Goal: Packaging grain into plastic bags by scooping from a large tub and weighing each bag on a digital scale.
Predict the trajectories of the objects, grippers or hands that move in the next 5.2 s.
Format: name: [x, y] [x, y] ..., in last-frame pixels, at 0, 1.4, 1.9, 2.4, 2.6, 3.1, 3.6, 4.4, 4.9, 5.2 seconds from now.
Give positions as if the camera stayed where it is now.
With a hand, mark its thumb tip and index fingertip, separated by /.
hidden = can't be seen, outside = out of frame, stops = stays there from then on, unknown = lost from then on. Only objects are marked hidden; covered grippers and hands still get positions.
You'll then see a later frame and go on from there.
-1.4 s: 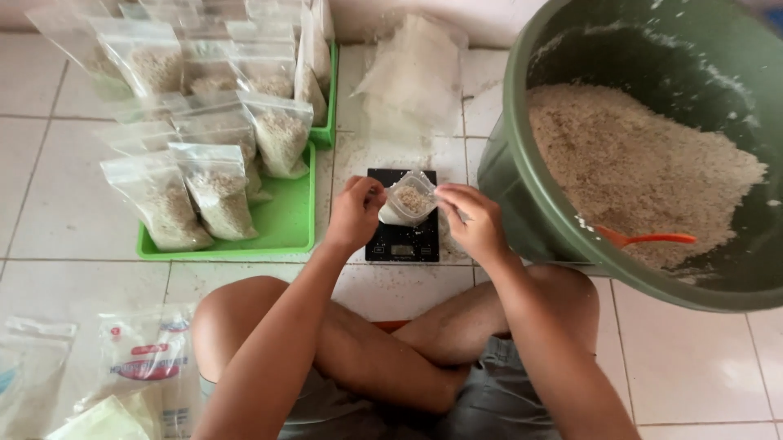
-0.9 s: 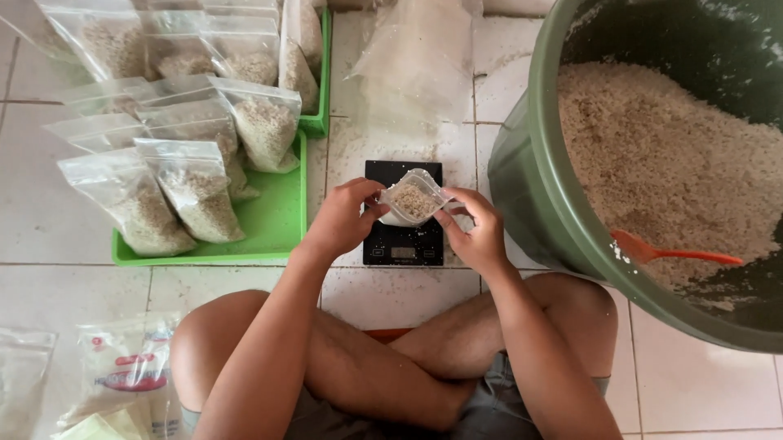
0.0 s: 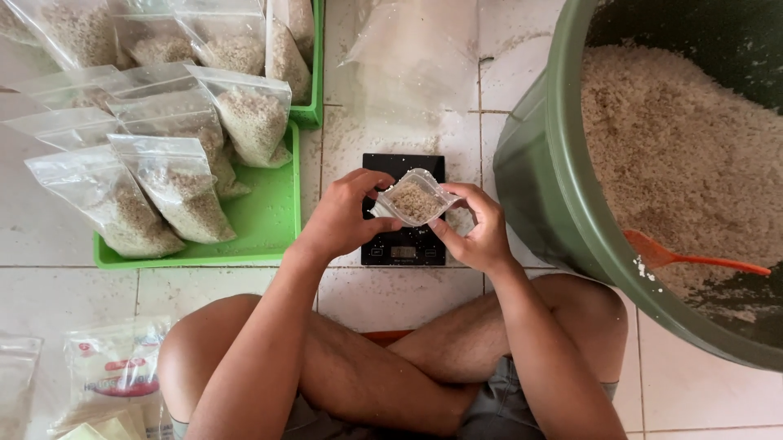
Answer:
left hand: [398, 229]/[390, 184] [416, 222]/[405, 165] [400, 210]/[397, 168] [375, 207]/[383, 199] [380, 205]/[390, 201] [381, 206]/[384, 198] [381, 225]/[376, 193] [382, 206]/[389, 205] [379, 197]/[385, 196] [379, 207]/[388, 204]
right hand: [426, 219]/[439, 187] [426, 215]/[435, 199] [435, 203]/[440, 198] [445, 205]/[442, 206] [439, 203]/[439, 201] [441, 198]/[435, 200] [434, 218]/[454, 181] [436, 205]/[429, 198] [450, 192]/[437, 186] [453, 200]/[441, 192]

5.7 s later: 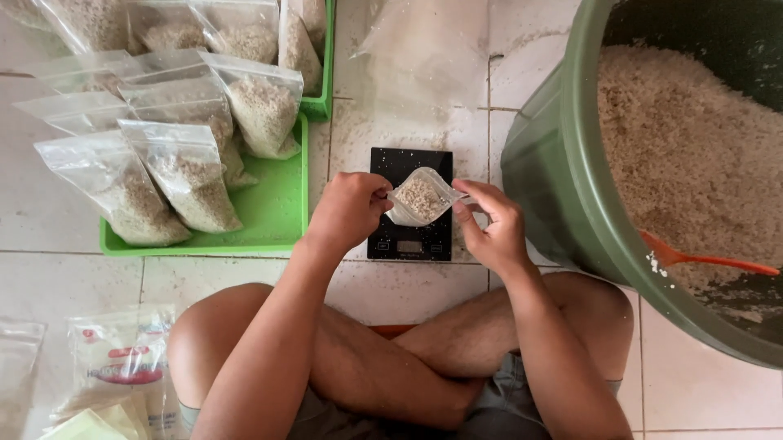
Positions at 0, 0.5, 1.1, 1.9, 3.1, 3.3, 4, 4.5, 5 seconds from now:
orange plastic scoop: [697, 258] [697, 258] [697, 258] [697, 258] [638, 221] [658, 172] [680, 163] [669, 152] [465, 184]
left hand: [388, 206]/[384, 203] [389, 224]/[386, 196] [418, 223]/[411, 170] [424, 231]/[414, 154] [419, 222]/[389, 148] [422, 226]/[387, 149] [430, 239]/[379, 145] [432, 231]/[381, 141] [410, 183]/[395, 149]
right hand: [454, 201]/[454, 181] [452, 210]/[458, 176] [436, 213]/[448, 178] [435, 215]/[450, 174] [662, 228]/[674, 232] [672, 189]/[669, 194] [712, 180]/[699, 185] [713, 203]/[677, 183] [485, 214]/[477, 206]

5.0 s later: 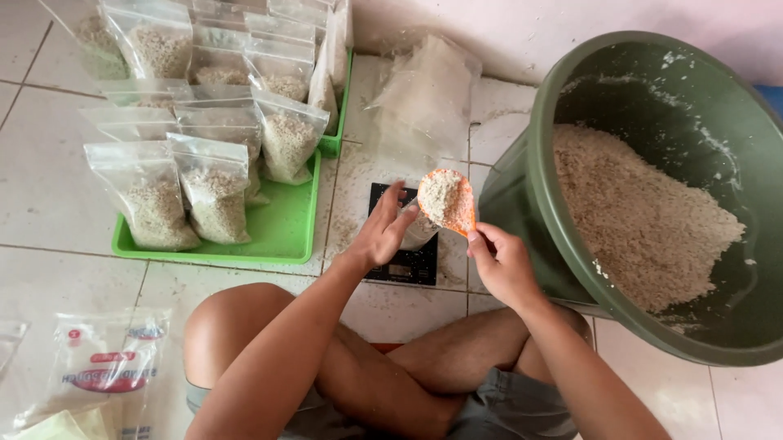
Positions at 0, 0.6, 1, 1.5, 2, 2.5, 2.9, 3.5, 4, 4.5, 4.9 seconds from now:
orange plastic scoop: [456, 213] [451, 207] [448, 207] [450, 211] [494, 199] [643, 216] [600, 269] [602, 277] stops
left hand: [414, 207]/[400, 184] [401, 199]/[410, 197] [400, 199]/[409, 200] [403, 198]/[413, 196] [403, 194]/[411, 190] [404, 197]/[406, 193] [421, 251]/[414, 187] [410, 246]/[416, 196] [419, 243]/[415, 189] [413, 231]/[412, 193] [395, 226]/[398, 207]
right hand: [473, 237]/[465, 231] [470, 226]/[466, 216] [476, 227]/[467, 212] [478, 232]/[477, 217] [518, 232]/[508, 224] [674, 249]/[671, 252] [626, 276]/[629, 259] [628, 248]/[636, 235] [423, 244]/[444, 190] [432, 228]/[443, 195] [434, 229]/[443, 195]

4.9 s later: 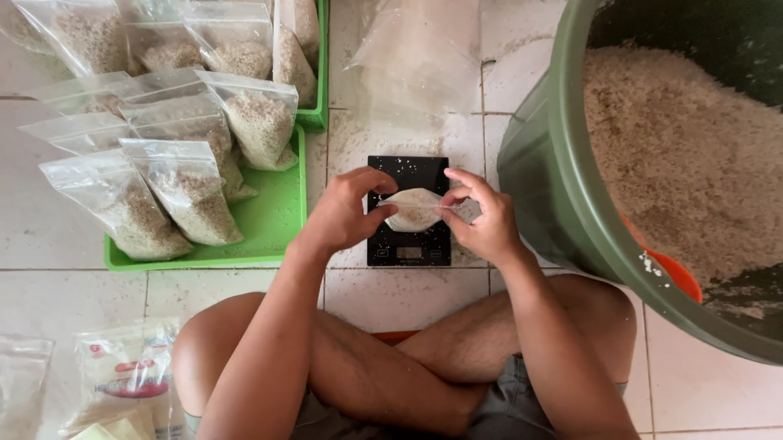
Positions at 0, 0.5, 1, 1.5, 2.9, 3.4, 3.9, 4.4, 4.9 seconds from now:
left hand: [392, 212]/[393, 190] [383, 203]/[381, 197] [383, 206]/[382, 199] [389, 204]/[388, 199] [403, 206]/[396, 172] [405, 212]/[403, 171] [413, 209]/[405, 177] stops

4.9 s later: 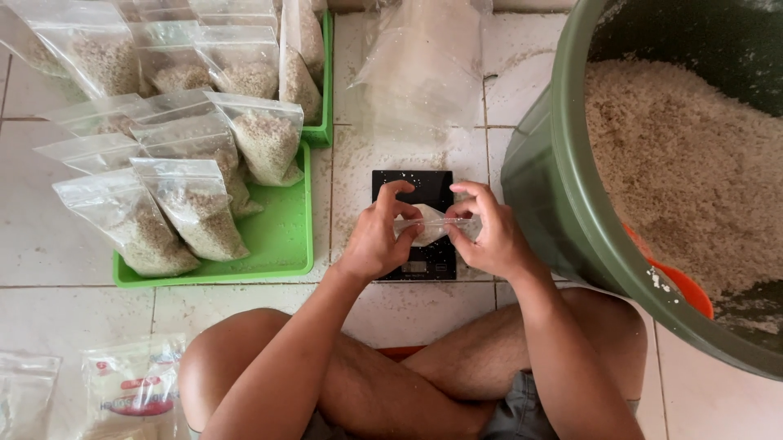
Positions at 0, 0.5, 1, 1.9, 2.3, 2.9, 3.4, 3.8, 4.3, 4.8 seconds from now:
clear zip bag of grain: [427, 225] [424, 227] [422, 224] [420, 218] [424, 212] [423, 214] [274, 189] [250, 192] [248, 194] [262, 189]
left hand: [417, 229]/[410, 191] [419, 231]/[411, 198] [406, 231]/[403, 179] [396, 222]/[397, 200] [401, 216]/[400, 198] [409, 206]/[400, 175] [238, 155]/[220, 147] [213, 165]/[156, 172] [289, 183]/[227, 202] [295, 202]/[233, 204]
right hand: [449, 228]/[453, 189] [436, 229]/[443, 192] [461, 221]/[474, 190] [461, 215]/[469, 193] [465, 210]/[473, 187] [442, 234]/[465, 191] [443, 230]/[458, 191] [434, 238]/[450, 198] [431, 241]/[445, 199] [421, 243]/[436, 197]

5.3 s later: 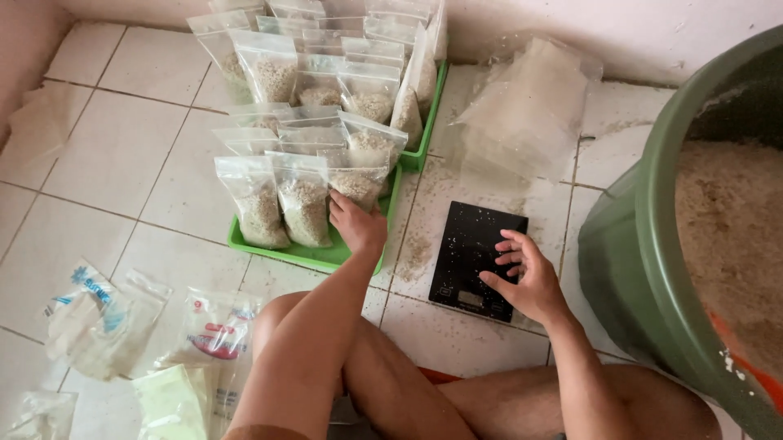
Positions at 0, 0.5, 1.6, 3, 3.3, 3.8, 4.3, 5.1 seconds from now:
empty clear zip bag: hidden hidden hidden hidden hidden [516, 138] [514, 156] [511, 232]
left hand: [378, 210]/[334, 193] [385, 222]/[330, 208] [458, 214]/[454, 182] [488, 160]/[486, 154] [501, 174]/[492, 156] [514, 165]/[508, 154] [485, 169]/[490, 171] [485, 206]/[472, 218]
right hand: [482, 275]/[503, 234] [479, 275]/[500, 233] [482, 281]/[500, 239] [477, 285]/[486, 243] [478, 285]/[488, 243] [475, 284]/[485, 242] [482, 278]/[494, 236] [540, 252]/[556, 232]

